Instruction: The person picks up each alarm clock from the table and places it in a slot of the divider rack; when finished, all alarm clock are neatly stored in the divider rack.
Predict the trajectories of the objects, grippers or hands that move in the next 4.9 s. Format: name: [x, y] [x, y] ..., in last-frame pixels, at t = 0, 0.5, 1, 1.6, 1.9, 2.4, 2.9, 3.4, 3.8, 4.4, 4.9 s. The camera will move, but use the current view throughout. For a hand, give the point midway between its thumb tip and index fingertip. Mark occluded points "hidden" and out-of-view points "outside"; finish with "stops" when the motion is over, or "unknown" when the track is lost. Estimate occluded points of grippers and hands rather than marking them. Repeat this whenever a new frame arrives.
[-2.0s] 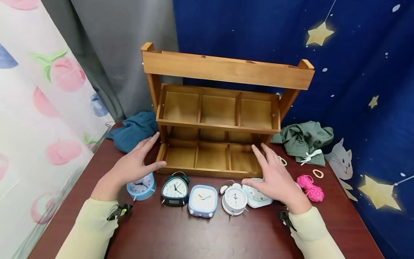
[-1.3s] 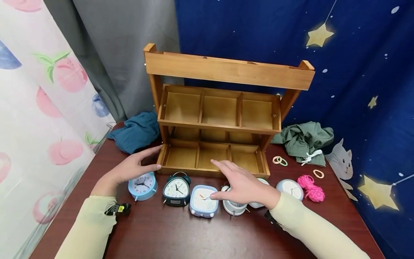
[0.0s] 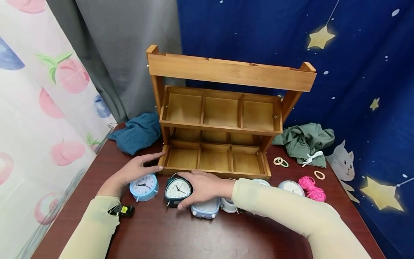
dark green triangular alarm clock: [178, 191] [177, 191] [181, 170] [181, 151] [181, 153] stops
blue square alarm clock: [205, 207] [205, 207] [205, 207] [205, 207] [205, 207] [205, 207] [205, 207] [205, 207] [205, 202] [206, 185] [216, 154]
right hand: [173, 190] [171, 193] [175, 172] [176, 151] [177, 153] [177, 154] [187, 158] [198, 196] [199, 202] [201, 184] [212, 155]

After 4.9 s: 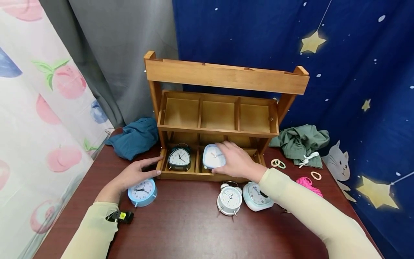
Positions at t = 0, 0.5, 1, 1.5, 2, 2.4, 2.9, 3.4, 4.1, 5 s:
white twin-bell alarm clock: [230, 199] [230, 199] [230, 199] [230, 199] [230, 199] [230, 199] [231, 198] [231, 200] [237, 184] [245, 160]
right hand: [210, 158] [207, 159] [207, 160] [209, 159] [223, 171] [225, 188] [223, 199] [221, 201] [228, 185] [238, 161]

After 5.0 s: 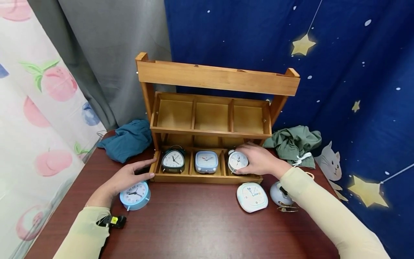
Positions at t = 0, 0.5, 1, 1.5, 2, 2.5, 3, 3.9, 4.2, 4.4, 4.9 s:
white twin-bell alarm clock: [238, 161] [237, 163] [237, 163] [231, 166] stops
pale mint rounded-square alarm clock: [252, 196] [252, 196] [252, 196] [252, 196] [252, 196] [251, 197] [248, 203] [230, 182] [206, 144] [191, 127] [171, 113]
right hand: [232, 162] [231, 164] [231, 165] [239, 161] [247, 184] [245, 197] [241, 201] [224, 184] [200, 145] [186, 127] [167, 112]

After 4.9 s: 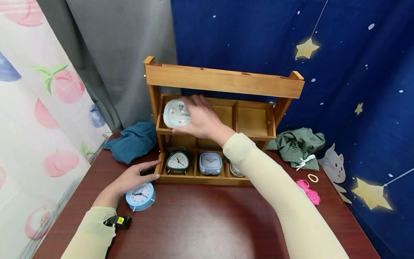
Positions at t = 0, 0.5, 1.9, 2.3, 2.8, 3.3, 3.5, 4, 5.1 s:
round lavender alarm clock with gold stand: [289, 193] [289, 193] [289, 193] [289, 193] [291, 195] [279, 189] [267, 166] [235, 120] [215, 116]
right hand: [173, 114] [172, 116] [244, 158] [273, 181] [280, 193] [269, 189] [256, 166] [226, 119] [206, 113]

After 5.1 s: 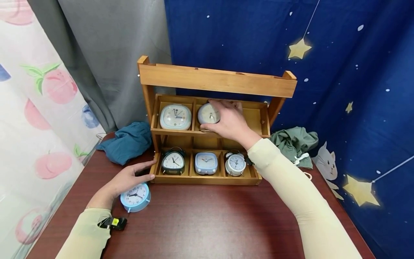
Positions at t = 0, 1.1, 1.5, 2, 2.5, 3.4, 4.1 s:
sky blue twin-bell alarm clock: [135, 196] [135, 196] [135, 196] [142, 200] [151, 205] [212, 166] [250, 119]
right hand: [201, 113] [173, 178] [145, 204] [147, 211] [146, 210] [209, 168] [246, 119]

